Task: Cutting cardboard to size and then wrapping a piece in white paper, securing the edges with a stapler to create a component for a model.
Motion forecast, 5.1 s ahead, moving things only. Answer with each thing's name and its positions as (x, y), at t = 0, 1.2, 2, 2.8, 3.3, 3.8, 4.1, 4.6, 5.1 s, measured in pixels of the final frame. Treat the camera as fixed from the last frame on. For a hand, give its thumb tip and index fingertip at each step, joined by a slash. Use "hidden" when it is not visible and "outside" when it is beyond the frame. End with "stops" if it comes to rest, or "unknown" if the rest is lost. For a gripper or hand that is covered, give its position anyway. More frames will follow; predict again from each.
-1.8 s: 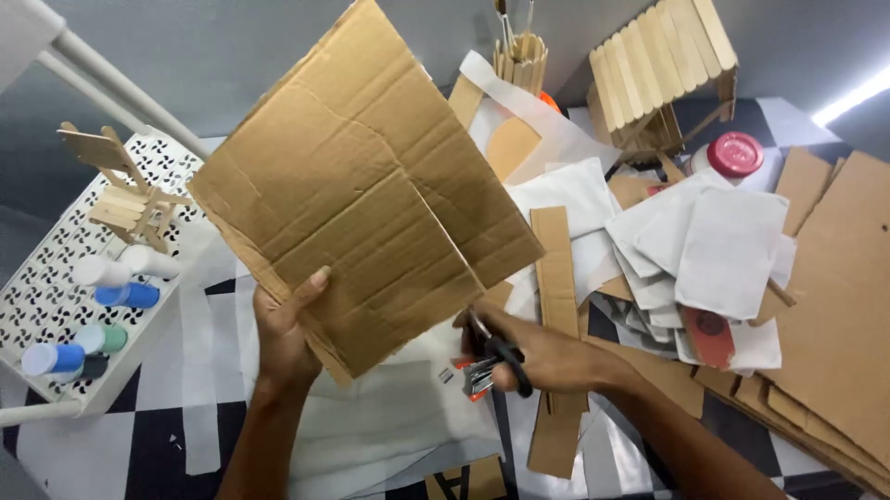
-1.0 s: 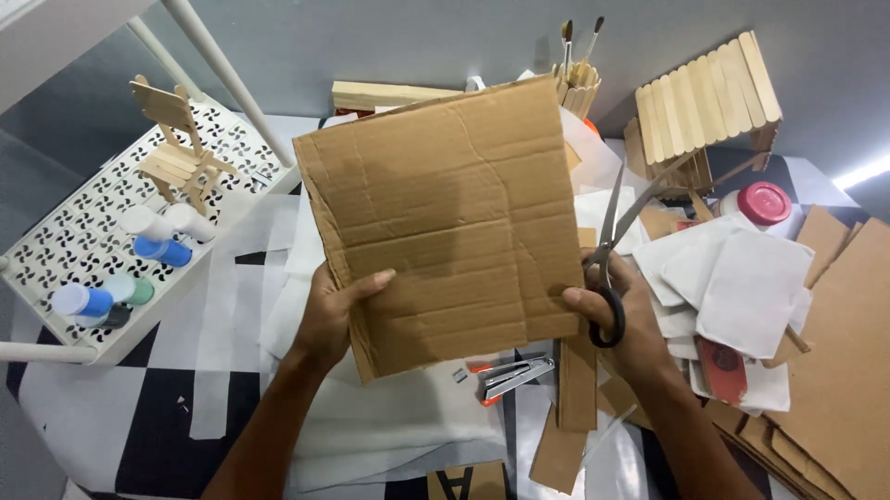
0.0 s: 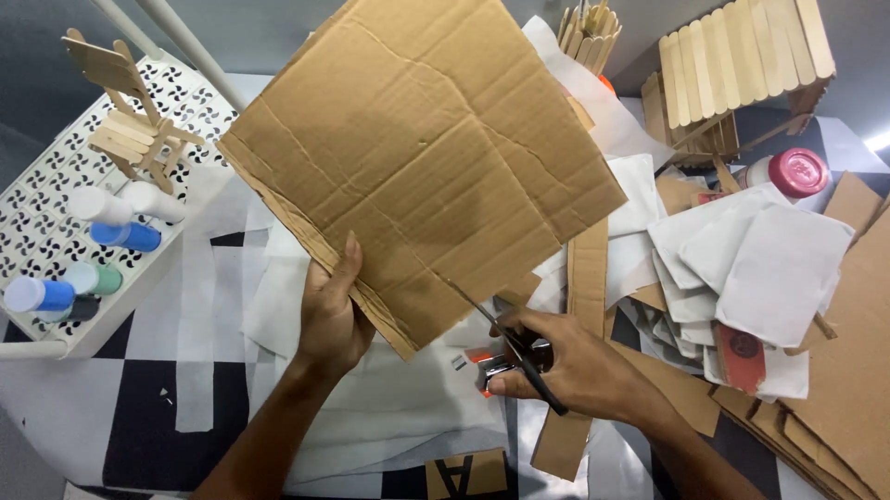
large brown cardboard sheet: (421, 167) (418, 170) (413, 168) (426, 172) (460, 193) (469, 204) (472, 204) (460, 192) (467, 200)
black-handled scissors: (503, 333) (502, 335) (509, 333) (499, 326) (514, 329) (521, 320) (520, 321) (508, 317) (507, 313)
left hand: (353, 237)/(368, 219) (393, 261)/(374, 219) (391, 262)/(368, 218) (403, 266)/(371, 221) (436, 286)/(411, 237) (442, 295)/(419, 246) (445, 291)/(422, 249) (426, 287)/(400, 241) (435, 294)/(417, 247)
right hand: (488, 389)/(497, 344) (483, 383)/(490, 345) (491, 372)/(500, 355) (474, 374)/(489, 348) (484, 365)/(513, 358) (493, 358)/(523, 362) (489, 352)/(513, 363) (505, 352)/(509, 329) (495, 354)/(506, 351)

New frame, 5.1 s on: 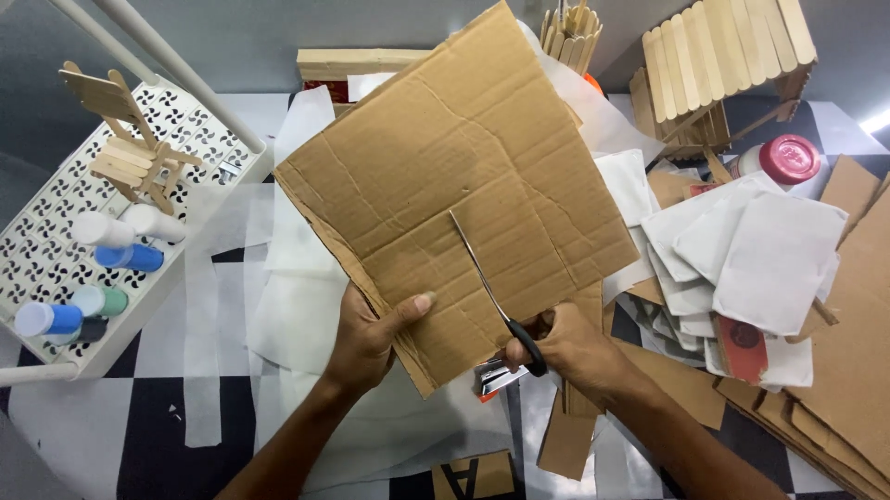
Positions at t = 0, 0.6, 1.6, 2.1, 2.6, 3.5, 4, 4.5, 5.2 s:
large brown cardboard sheet: (456, 203) (422, 176) (409, 173) (417, 182) (444, 185) (480, 240) (489, 259) (456, 223) (447, 157)
black-handled scissors: (503, 312) (492, 319) (583, 252) (595, 249) (618, 241) (597, 313) (629, 211) (586, 116) (652, 211)
left hand: (429, 296)/(411, 251) (397, 275)/(382, 236) (390, 267)/(360, 217) (414, 279)/(385, 234) (440, 303)/(413, 273) (459, 334)/(451, 342) (463, 356)/(470, 319) (380, 256)/(308, 203) (444, 217)/(452, 203)
right hand: (493, 353)/(505, 351) (496, 362)/(474, 328) (547, 312)/(555, 241) (537, 301)/(550, 244) (568, 286)/(583, 251) (552, 297)/(592, 263) (550, 245)/(642, 151) (519, 190)/(581, 120) (540, 213)/(641, 167)

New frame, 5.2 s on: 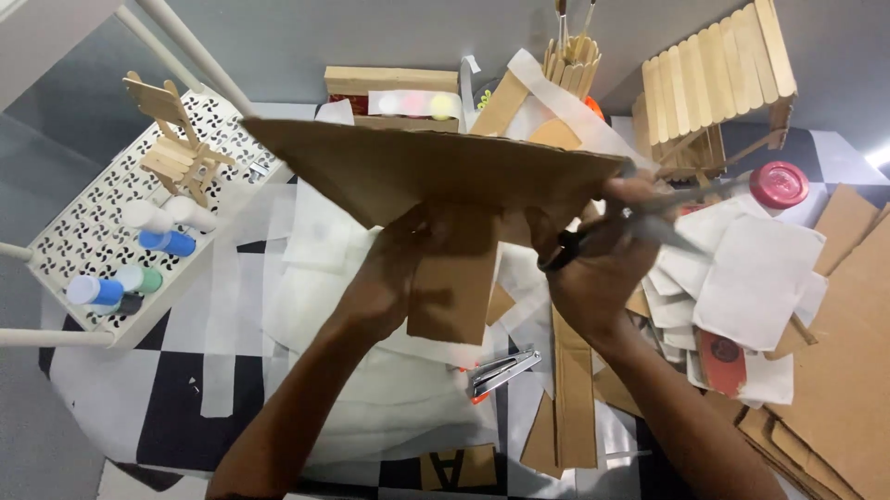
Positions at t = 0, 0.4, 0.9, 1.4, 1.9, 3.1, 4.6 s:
large brown cardboard sheet: (445, 167) (342, 134) (376, 233) (373, 249) (394, 245) (405, 249) (395, 224)
black-handled scissors: (619, 222) (642, 335) (570, 294) (561, 287) (571, 288) (562, 289) (562, 277)
left hand: (440, 220)/(452, 209) (373, 216)/(376, 204) (389, 281)/(397, 227) (386, 278)/(402, 220) (396, 279)/(425, 231) (409, 277)/(404, 264) (398, 265)/(390, 214)
right hand: (522, 220)/(611, 183) (605, 362)/(579, 284) (598, 299)/(533, 271) (550, 324)/(531, 273) (566, 318)/(546, 260) (540, 304)/(522, 239) (554, 277)/(544, 236)

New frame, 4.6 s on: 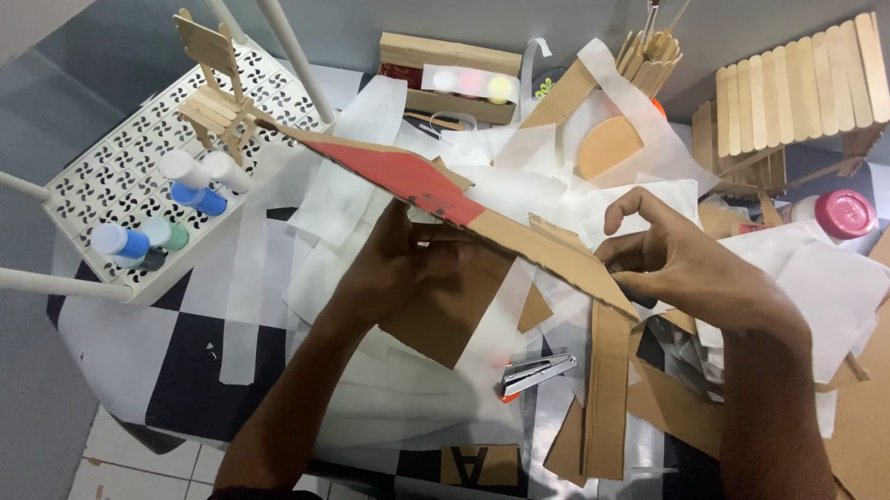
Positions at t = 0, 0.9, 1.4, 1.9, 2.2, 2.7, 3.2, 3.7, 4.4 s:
large brown cardboard sheet: (459, 208) (458, 210) (452, 238) (444, 237) (445, 232) (450, 215) (448, 203) (461, 186) (490, 131)
black-handled scissors: (626, 285) (637, 286) (621, 284) (613, 260) (612, 277) (611, 276) (555, 255) (569, 255) (611, 184)
left hand: (459, 253)/(452, 198) (470, 253)/(467, 200) (451, 256)/(450, 231) (456, 244)/(457, 212) (452, 244)/(452, 218) (447, 249)/(445, 231) (438, 244)/(450, 219) (454, 242)/(468, 231) (453, 209)/(433, 226)
right hand: (616, 284)/(611, 240) (615, 279)/(624, 243) (604, 275)/(621, 232) (598, 228)/(613, 236) (598, 266)/(607, 234) (596, 266)/(601, 226) (591, 272)/(600, 227) (594, 270)/(599, 233) (620, 218)/(647, 185)

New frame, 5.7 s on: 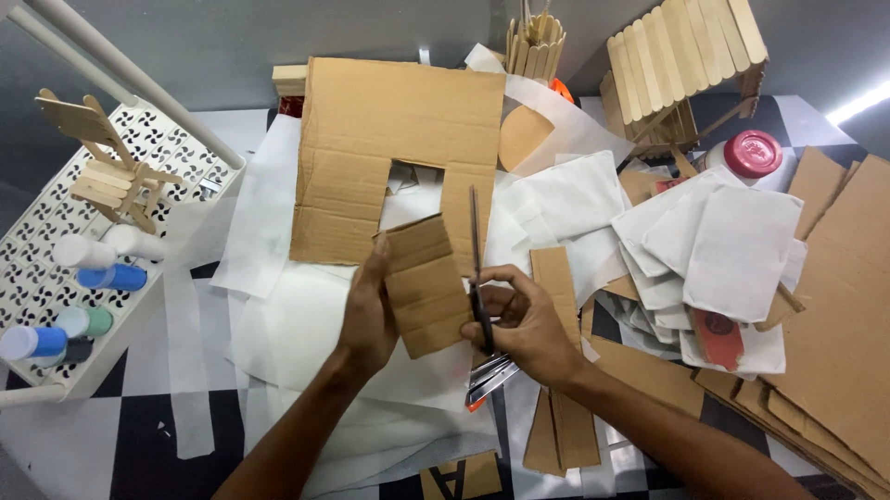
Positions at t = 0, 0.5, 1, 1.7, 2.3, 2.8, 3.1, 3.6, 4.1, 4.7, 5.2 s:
black-handled scissors: (477, 285) (511, 249) (468, 290) (544, 222) (482, 265) (489, 235) (487, 240) (476, 234) (462, 236) stops
small cardboard rectangle: (426, 286) (458, 239) (389, 218) (455, 251) (384, 259) (372, 262) (376, 265) (386, 264) (433, 281) (584, 162) (600, 156)
white paper sheet: (410, 354) (410, 354) (410, 354) (410, 354) (410, 354) (410, 354) (410, 354) (410, 354) (410, 354) (422, 308) (339, 245)
left hand: (383, 234)/(419, 235) (463, 292)/(467, 304) (432, 273)/(429, 260) (419, 270)/(427, 273) (379, 250)/(392, 204) (352, 249)/(376, 203) (343, 237)/(384, 208) (348, 237)/(400, 221) (413, 269)/(449, 245) (406, 282)/(382, 232) (301, 244)/(256, 180)
right hand: (460, 334)/(471, 276) (486, 294)/(507, 248) (469, 328)/(471, 280) (529, 252)/(546, 212) (482, 300)/(489, 258) (516, 264)/(517, 219) (514, 277)/(516, 227) (509, 276)/(512, 236) (479, 314)/(476, 294) (587, 213)/(599, 209) (599, 208)/(612, 201)

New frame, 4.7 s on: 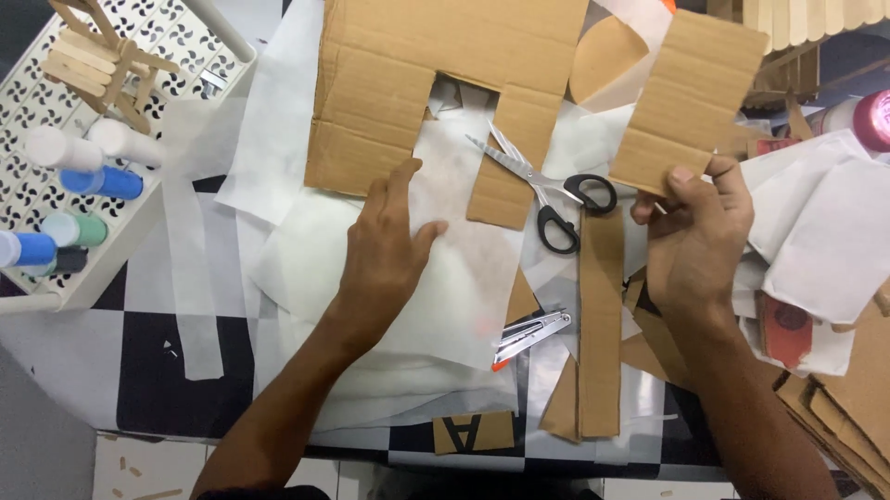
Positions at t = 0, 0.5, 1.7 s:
small cardboard rectangle: (688, 106) (714, 100) (506, 229)
white paper sheet: (452, 257) (372, 181) (504, 285)
left hand: (439, 226)/(417, 165) (329, 177)/(273, 81) (484, 208)/(482, 191)
right hand: (676, 173)/(691, 169) (696, 170)/(712, 162) (501, 308)/(513, 257)

